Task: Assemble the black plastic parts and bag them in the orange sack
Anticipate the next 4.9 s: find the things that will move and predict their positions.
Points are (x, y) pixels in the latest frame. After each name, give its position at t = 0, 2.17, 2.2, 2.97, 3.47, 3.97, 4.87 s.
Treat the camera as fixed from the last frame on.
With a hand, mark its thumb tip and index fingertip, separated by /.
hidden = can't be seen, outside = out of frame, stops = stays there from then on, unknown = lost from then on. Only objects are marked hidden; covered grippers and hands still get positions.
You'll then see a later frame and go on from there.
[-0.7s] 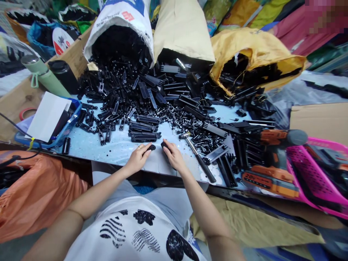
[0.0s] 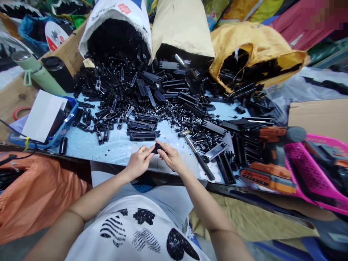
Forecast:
long black plastic bar: (160, 148) hidden hidden (154, 156) (155, 158) (148, 146) (139, 153)
short black plastic link: (153, 149) hidden hidden (143, 157) (141, 158) (139, 160) hidden
bunch of black plastic strips: hidden hidden hidden (217, 104) (183, 116) (169, 114) (169, 114)
forked black plastic strip: hidden hidden hidden hidden (175, 135) (175, 135) (161, 158)

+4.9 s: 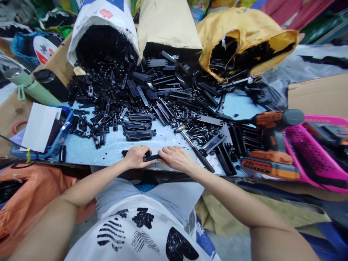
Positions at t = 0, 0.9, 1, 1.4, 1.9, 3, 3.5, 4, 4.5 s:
long black plastic bar: (136, 153) (144, 153) (144, 153) (144, 153) (142, 153) (141, 156) (135, 195) (128, 142) (123, 144)
forked black plastic strip: (158, 156) (165, 159) (169, 157) (169, 157) (163, 158) (159, 160) hidden hidden hidden
wide slotted black plastic bar: hidden hidden hidden hidden hidden hidden hidden (163, 107) (163, 137)
left hand: (154, 163)/(150, 153) (145, 110)/(145, 110) (144, 111)/(145, 110) (143, 112)/(143, 111) (124, 150)/(126, 152) (146, 155)/(140, 154) (134, 199)/(153, 186) (143, 147)/(143, 139) (113, 125)/(109, 124)
right hand: (159, 159)/(162, 156) (169, 150)/(168, 145) (176, 133)/(176, 129) (180, 119)/(179, 119) (159, 152)/(158, 154) (157, 163)/(168, 159) (162, 183)/(144, 164) (160, 118)/(163, 118) (157, 146)/(156, 135)

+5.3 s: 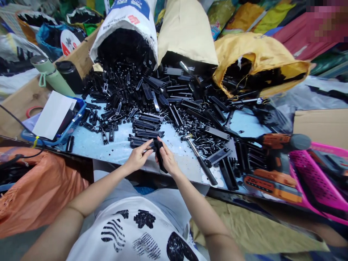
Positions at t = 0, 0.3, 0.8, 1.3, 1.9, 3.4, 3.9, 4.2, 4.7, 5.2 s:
wide slotted black plastic bar: (160, 155) (160, 151) (159, 148) (162, 152) (162, 145) (164, 150) (170, 187) (173, 205) (180, 151) (176, 148)
short black plastic link: (151, 146) (154, 149) (155, 147) (149, 156) (158, 147) (154, 152) (152, 184) (152, 204) (151, 173) (163, 184)
left hand: (151, 151)/(154, 141) (153, 152)/(155, 144) (152, 147)/(156, 141) (153, 157)/(158, 160) (157, 155)/(160, 140) (156, 157)/(155, 150) (146, 187)/(144, 183) (144, 205)/(143, 200) (153, 180)/(147, 181) (160, 184)/(149, 190)
right hand: (161, 148)/(158, 138) (159, 153)/(156, 140) (158, 153)/(159, 139) (169, 160)/(166, 142) (161, 155)/(164, 137) (165, 158)/(168, 139) (174, 200)/(162, 178) (178, 223)/(160, 198) (174, 169)/(172, 151) (174, 182)/(170, 187)

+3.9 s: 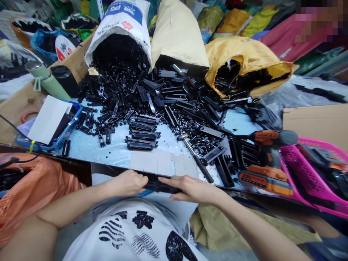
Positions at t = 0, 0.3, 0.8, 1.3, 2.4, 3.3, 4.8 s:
wide slotted black plastic bar: (167, 186) (171, 204) (176, 151) (172, 148) (172, 148) (161, 157) (156, 159)
short black plastic link: (149, 184) (150, 203) (148, 173) (160, 183) hidden hidden hidden
short black plastic link: hidden hidden hidden hidden (107, 115) (152, 149) (154, 151)
left hand: (143, 187)/(141, 183) (142, 205)/(141, 200) (150, 179)/(145, 181) (156, 183)/(146, 190) (115, 122)/(114, 120) (150, 151)/(153, 144) (152, 152)/(158, 143)
right hand: (171, 198)/(159, 177) (175, 220)/(157, 197) (170, 168)/(168, 150) (170, 180)/(167, 186) unknown

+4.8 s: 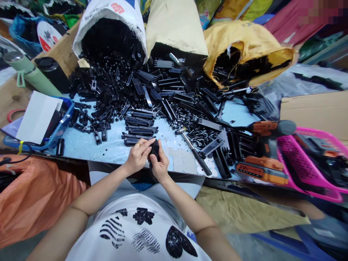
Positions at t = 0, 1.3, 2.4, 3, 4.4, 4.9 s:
wide slotted black plastic bar: (154, 155) (150, 157) (142, 153) (142, 154) (147, 154) (147, 155)
short black plastic link: (152, 147) hidden hidden hidden (140, 161) (138, 161)
forked black plastic strip: hidden hidden (163, 162) (163, 160) (172, 160) (164, 162)
left hand: (149, 148)/(155, 139) (154, 160)/(160, 155) (159, 167)/(155, 151) (158, 164)/(153, 154) (132, 151)/(132, 147) (132, 149)/(132, 146)

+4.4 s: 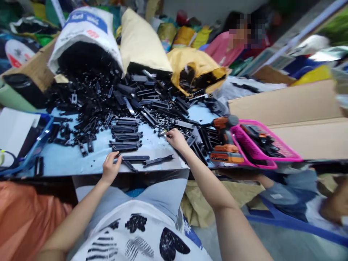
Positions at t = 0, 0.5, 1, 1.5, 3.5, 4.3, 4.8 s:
wide slotted black plastic bar: (135, 158) (135, 159) (136, 160) (137, 161) (122, 161) stops
forked black plastic strip: (158, 160) (152, 163) (150, 164) (150, 164) hidden hidden hidden
orange cordless drill: (226, 136) (226, 136) (226, 136) (226, 136) (226, 136) (171, 108) (136, 104)
left hand: (121, 158)/(120, 154) (121, 156)/(120, 152) (129, 163)/(129, 156) (147, 167)/(144, 158) (138, 141)/(126, 133) (143, 135)/(135, 126) (142, 136)/(134, 127)
right hand: (166, 139)/(166, 137) (151, 157)/(150, 159) (150, 162)/(146, 156) (152, 166)/(147, 158) unknown

